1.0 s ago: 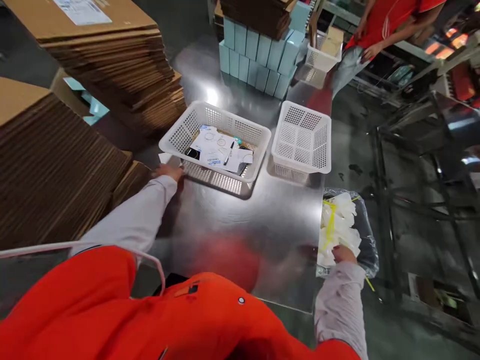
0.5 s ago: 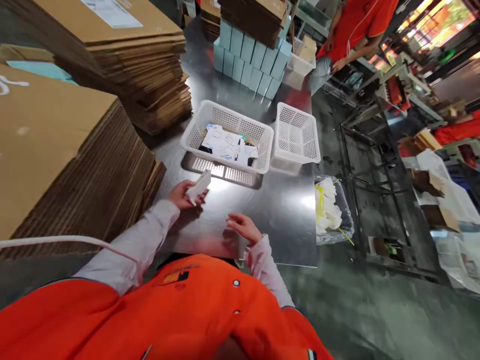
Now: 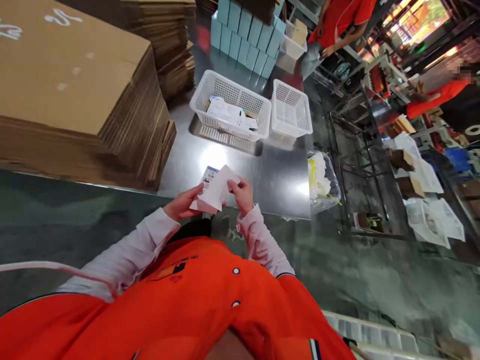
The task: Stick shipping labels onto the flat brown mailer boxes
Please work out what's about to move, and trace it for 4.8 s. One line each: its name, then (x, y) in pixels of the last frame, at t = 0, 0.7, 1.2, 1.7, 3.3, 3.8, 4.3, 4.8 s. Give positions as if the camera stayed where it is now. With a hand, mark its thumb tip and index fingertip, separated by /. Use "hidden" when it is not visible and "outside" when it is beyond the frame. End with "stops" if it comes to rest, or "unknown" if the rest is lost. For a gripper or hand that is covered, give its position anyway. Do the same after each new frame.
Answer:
strip of white shipping labels: (215, 189) (194, 223) (134, 235) (55, 273) (121, 225) (64, 199) (87, 214) (67, 242)
right hand: (228, 178)/(228, 180) (192, 253)/(199, 226) (141, 253)/(147, 234) (57, 253)/(50, 242) (147, 193)/(186, 175) (170, 203)/(173, 204) unknown

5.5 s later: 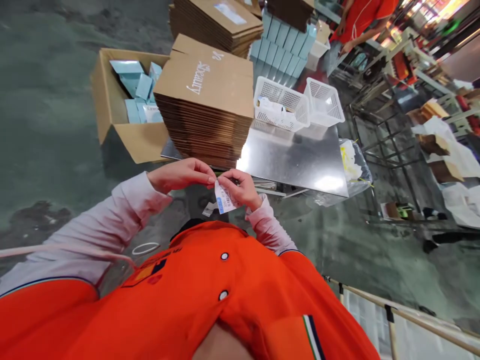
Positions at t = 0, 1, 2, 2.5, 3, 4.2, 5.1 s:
strip of white shipping labels: (224, 197) (208, 140) (177, 126) (192, 129) (212, 135) (148, 141) (196, 137)
flat brown mailer box: (206, 78) (206, 78) (271, 109) (294, 120) (252, 146) stops
flat brown mailer box: hidden hidden hidden (190, 78) (190, 78) (190, 78) (292, 67)
left hand: (216, 182)/(213, 185) (199, 156)/(200, 153) (176, 87)/(170, 90) unknown
right hand: (217, 179)/(215, 178) (220, 75)/(229, 80) unknown

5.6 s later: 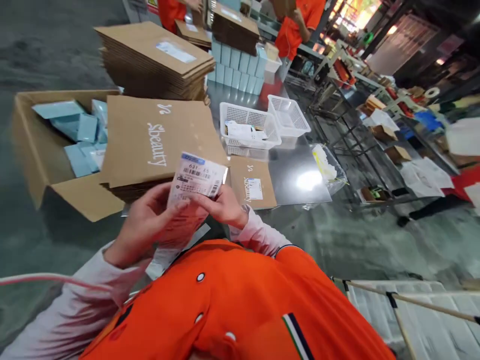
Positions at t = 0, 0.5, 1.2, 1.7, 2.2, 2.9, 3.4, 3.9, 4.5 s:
strip of white shipping labels: (191, 195) (187, 200) (167, 208) (113, 153) (190, 170) (196, 206) (170, 206) (167, 190) (161, 164)
flat brown mailer box: (161, 138) (161, 138) (161, 138) (177, 136) (257, 178) stops
flat brown mailer box: hidden hidden hidden hidden (159, 141) (159, 141) (159, 141) (159, 141) (265, 157)
left hand: (189, 200)/(184, 189) (193, 184)/(186, 189) (179, 214)/(182, 220) (106, 142)/(117, 158) (206, 197)/(205, 197) (190, 184)/(184, 198) (176, 212)/(177, 213) unknown
right hand: (184, 202)/(183, 191) (182, 177)/(186, 177) (170, 165)/(154, 152) (211, 150)/(213, 142) (252, 194)/(254, 171) (186, 180)/(189, 180) (164, 135)/(172, 114) (203, 157)/(208, 155) (284, 172)/(285, 165)

